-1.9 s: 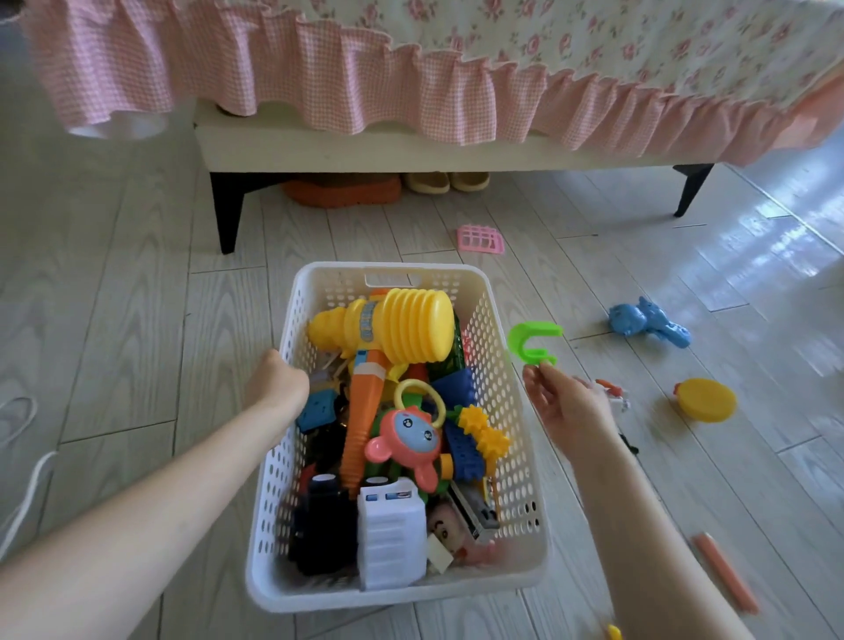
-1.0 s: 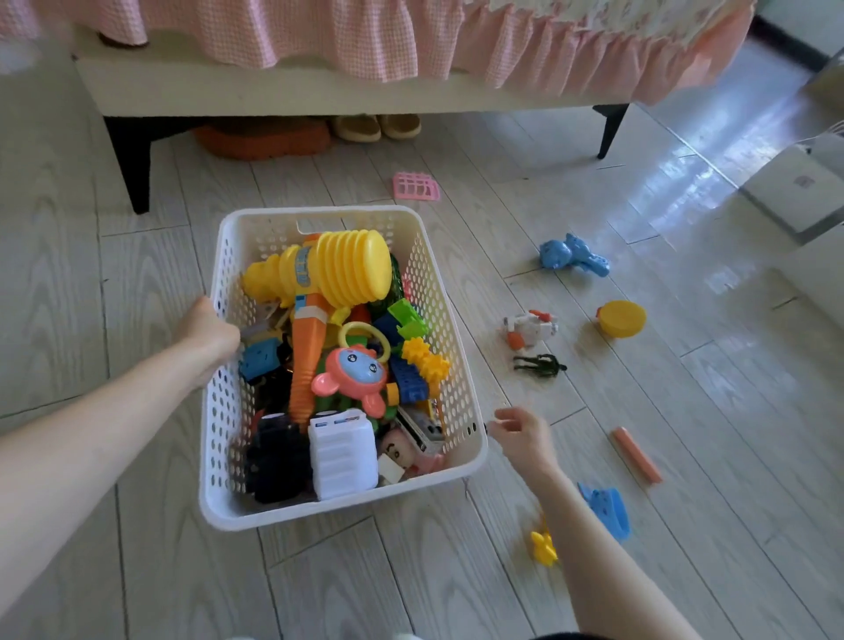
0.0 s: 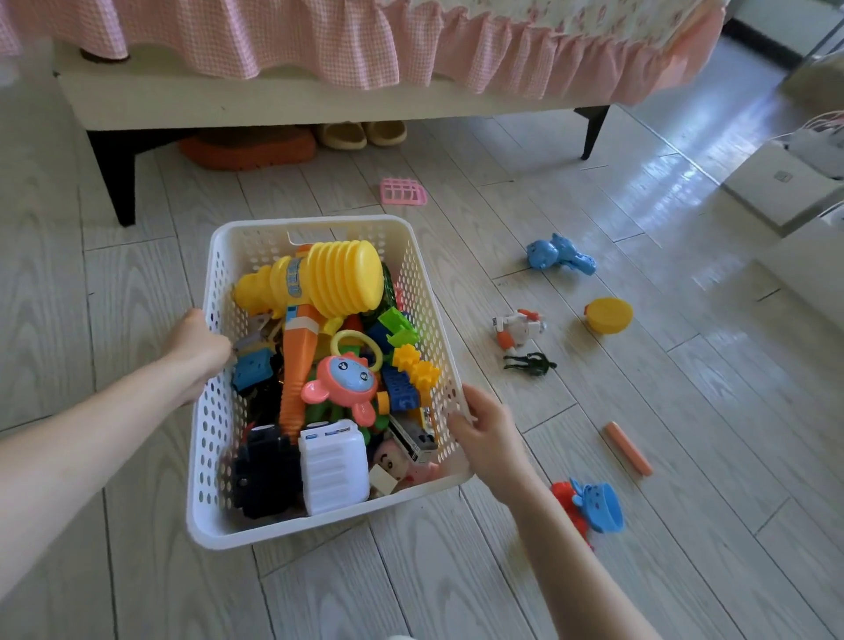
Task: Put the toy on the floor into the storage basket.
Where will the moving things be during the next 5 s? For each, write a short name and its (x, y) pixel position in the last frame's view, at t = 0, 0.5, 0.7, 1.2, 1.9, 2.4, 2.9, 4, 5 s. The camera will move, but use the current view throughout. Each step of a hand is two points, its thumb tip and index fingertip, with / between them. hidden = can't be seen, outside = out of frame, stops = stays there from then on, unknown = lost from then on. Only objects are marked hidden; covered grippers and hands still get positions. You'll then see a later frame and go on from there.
large white perforated basket: (327, 376) (395, 447) (386, 441) (398, 441) (394, 439) (397, 437) (397, 435) (398, 436) (421, 427)
yellow gear-shaped toy: (543, 538) (543, 538) (543, 538) (571, 455) (496, 463) stops
red gear-shaped toy: (568, 507) (568, 507) (568, 507) (568, 507) (575, 525) (545, 455) (470, 418) stops
round blue animal toy: (599, 507) (599, 507) (599, 507) (599, 507) (599, 507) (599, 507) (599, 507) (493, 570) (512, 433)
left hand: (208, 348)/(204, 318) (279, 390)/(280, 359) (282, 389)/(277, 359) (285, 390)/(283, 364) (286, 392)/(280, 359) (285, 389)/(282, 360) (283, 390)/(281, 360) (287, 386)/(284, 357) (300, 391)/(290, 364)
right hand: (454, 421)/(447, 422) (542, 517)/(532, 507) (551, 522)/(566, 542) (567, 476)/(571, 472) (569, 548)/(593, 544) (537, 499)/(546, 503) (593, 463)/(588, 463) (477, 539)/(467, 544) (532, 384)/(533, 399)

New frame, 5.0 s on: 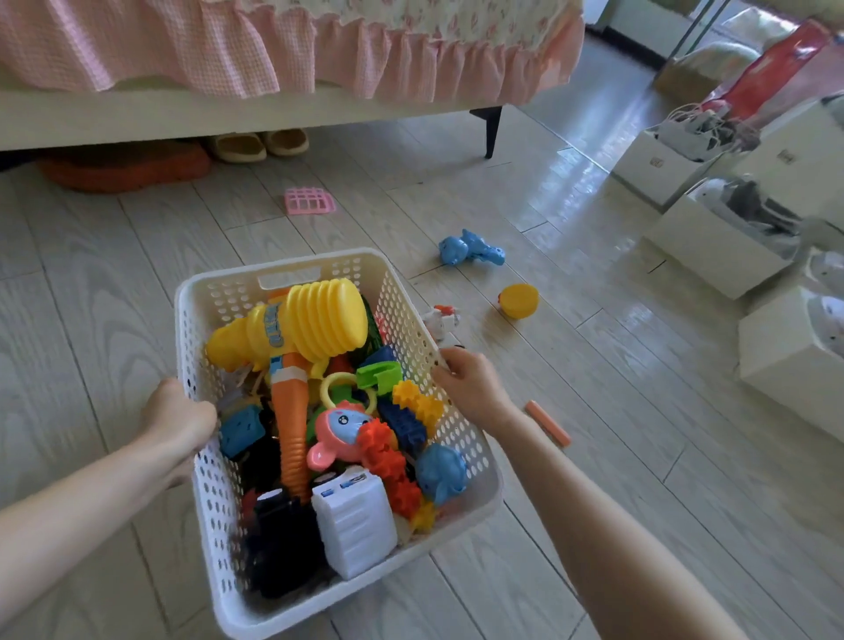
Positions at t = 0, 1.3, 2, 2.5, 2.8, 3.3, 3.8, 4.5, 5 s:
large white perforated basket: (330, 429) (326, 385) (332, 384) (335, 382) (335, 383) (340, 371) (332, 373) (337, 377) (437, 389)
dark green action figure: hidden (399, 315) (355, 342) stops
white and orange toy robot: (440, 322) (440, 322) (440, 322) (440, 322) (443, 311) (417, 244) (244, 382) (238, 277) (238, 277)
left hand: (190, 414)/(179, 388) (194, 381)/(170, 357) (197, 380)/(182, 356) (192, 380)/(190, 363) (194, 378)/(193, 361) (207, 369)/(195, 354) (195, 334)/(194, 353) (229, 340)/(231, 335) (346, 334)/(349, 332)
right hand: (435, 369)/(439, 383) (392, 333)/(405, 347) (438, 275)/(440, 293) (430, 320)/(441, 340) (429, 307)/(436, 315) (414, 248)/(411, 255) (258, 399)/(265, 369) (443, 340)/(433, 345) (567, 383)/(550, 378)

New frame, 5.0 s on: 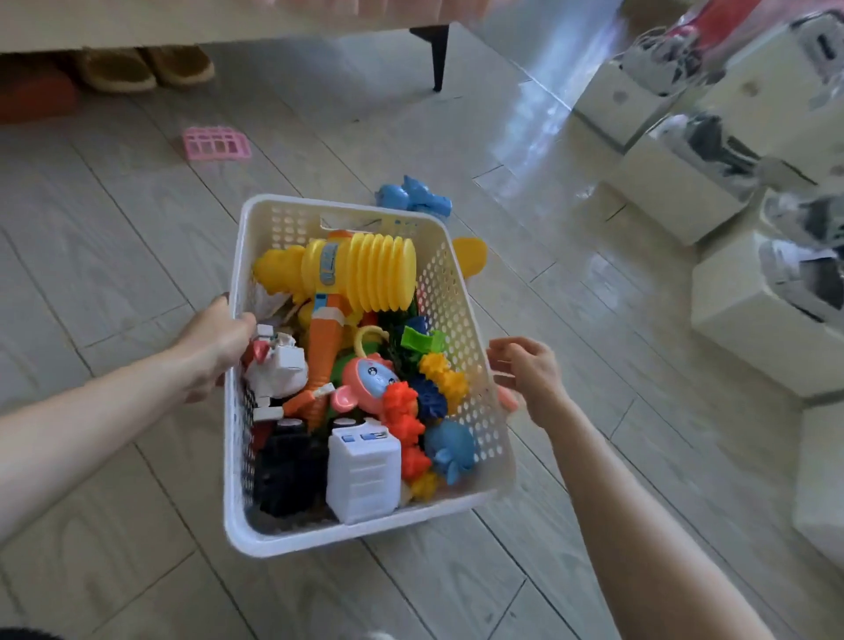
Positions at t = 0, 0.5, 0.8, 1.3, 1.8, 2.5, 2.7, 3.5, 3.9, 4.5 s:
large white perforated basket: (363, 369) (355, 374) (363, 380) (377, 384) (258, 301) (140, 330) (127, 338) (130, 317) (137, 312) (154, 298)
salmon-pink toy stick: (505, 397) (489, 368) (480, 304) (191, 223) stops
tiny white toy cube: hidden hidden hidden hidden hidden hidden hidden (343, 384) (301, 359) (236, 320)
left hand: (245, 314)/(254, 310) (241, 320)/(245, 311) (243, 323)/(253, 314) (250, 322)/(257, 309) (88, 242)/(108, 237) outside outside outside outside outside
right hand: (506, 354)/(488, 350) (484, 383)/(486, 389) (467, 319)/(469, 329) (465, 333)/(464, 345) (374, 232)/(380, 252) (287, 192)/(280, 197) (320, 225)/(314, 229) (325, 354)/(324, 343) (301, 262)/(302, 269) (245, 218)/(237, 224)

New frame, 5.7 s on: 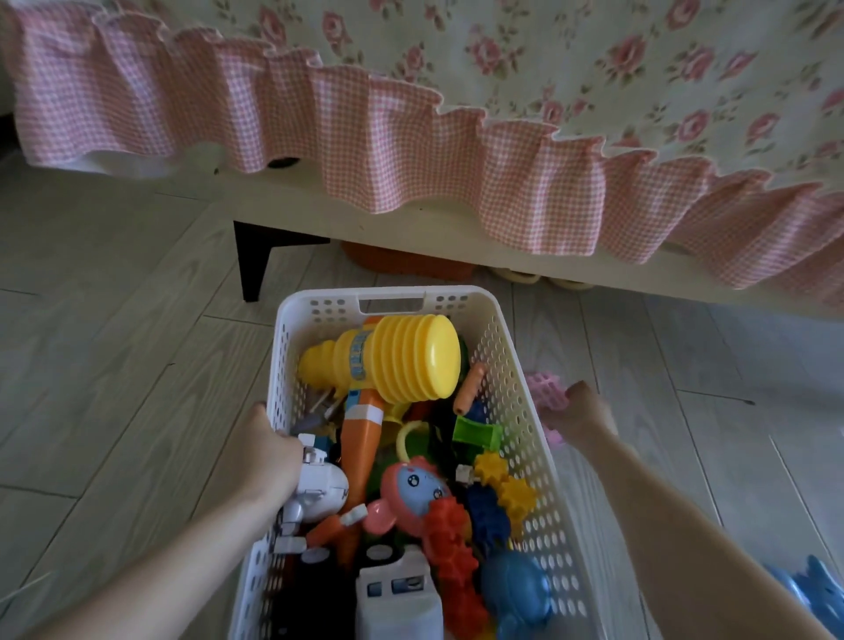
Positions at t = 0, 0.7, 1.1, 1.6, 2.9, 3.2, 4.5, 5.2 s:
large white perforated basket: (406, 495) (404, 482) (440, 565) outside outside outside outside outside
pink miniature toy basket: (547, 397) (474, 590) outside stops
blue cartoon toy gun: (814, 591) (814, 591) (814, 591) (814, 591) (814, 591) (814, 591) outside outside
left hand: (277, 431)/(273, 411) (276, 434)/(257, 402) (328, 460)/(315, 421) (471, 520)/(454, 485) (465, 520)/(450, 478) (461, 516)/(448, 476) (455, 508)/(443, 477) (475, 516)/(460, 493)
right hand: (541, 408)/(561, 409) (471, 532)/(518, 497) outside outside (637, 599)/(653, 616) (699, 628)/(686, 619) (787, 620)/(787, 638) outside

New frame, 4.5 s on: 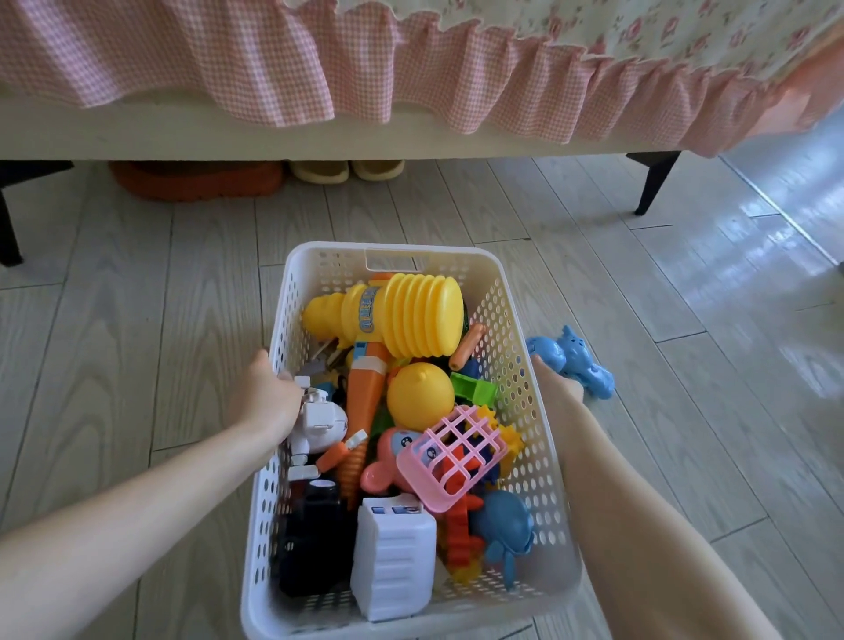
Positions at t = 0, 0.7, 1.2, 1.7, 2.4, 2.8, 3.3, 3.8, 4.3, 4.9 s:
large white perforated basket: (406, 435) (423, 418) (416, 420) (417, 422) (415, 424) (412, 432) (413, 428) (412, 428) (462, 238) hidden
blue cartoon toy gun: (571, 362) (421, 372) (357, 435) (318, 438) stops
left hand: (276, 367)/(267, 352) (285, 361)/(280, 355) (282, 361)/(260, 342) (285, 363)/(262, 346) (282, 365)/(275, 351) (309, 381)/(301, 379) (314, 372)/(285, 364) (282, 376)/(273, 359) (178, 104)/(208, 141) unknown
right hand: (535, 360)/(534, 369) (437, 444)/(433, 455) (378, 485)/(405, 498) (374, 428)/(380, 379) (377, 349)/(387, 294) (436, 342)/(445, 283) (500, 354)/(505, 333) (526, 405)/(512, 407) (707, 192)/(678, 198) unknown

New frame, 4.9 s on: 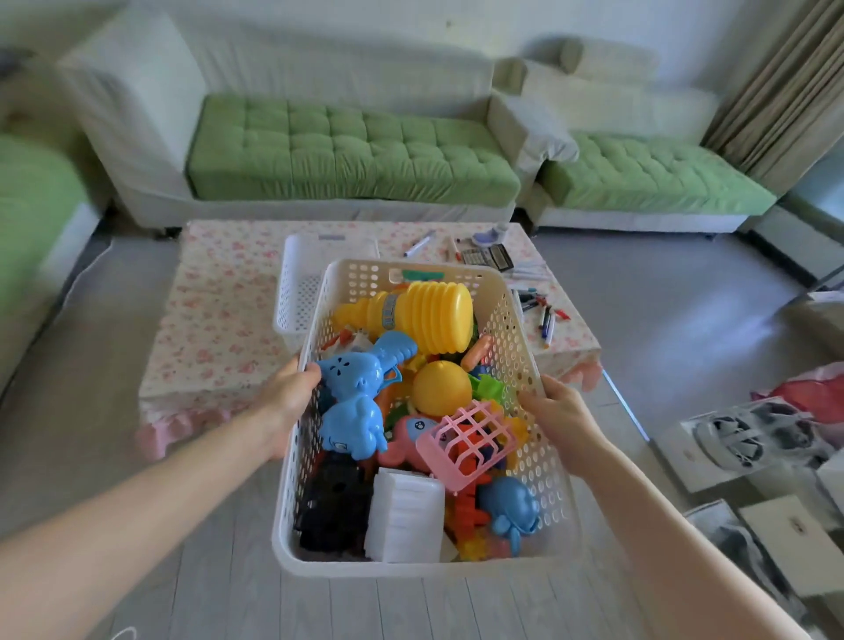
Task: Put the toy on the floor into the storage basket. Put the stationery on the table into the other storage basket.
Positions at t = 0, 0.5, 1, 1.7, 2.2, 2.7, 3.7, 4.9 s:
large white perforated basket: (422, 416) (374, 245) (28, 123) (11, 105) (118, 201) (180, 255) (187, 255) (218, 232)
white basket with gray handles: (314, 280) (314, 280) (314, 280) (314, 280) (314, 280) (314, 280) (314, 280) (337, 267)
left hand: (317, 362)/(319, 353) (183, 171)/(202, 183) outside outside (39, 188)/(47, 194) (125, 243)/(133, 247) (145, 247)/(136, 245) (301, 237)/(284, 217)
right hand: (520, 400)/(514, 401) (528, 221)/(512, 228) (260, 113)/(251, 122) (182, 130)/(159, 112) (221, 210)/(217, 206) (257, 263)/(259, 256) (265, 265)/(271, 259) (386, 263)/(390, 270)

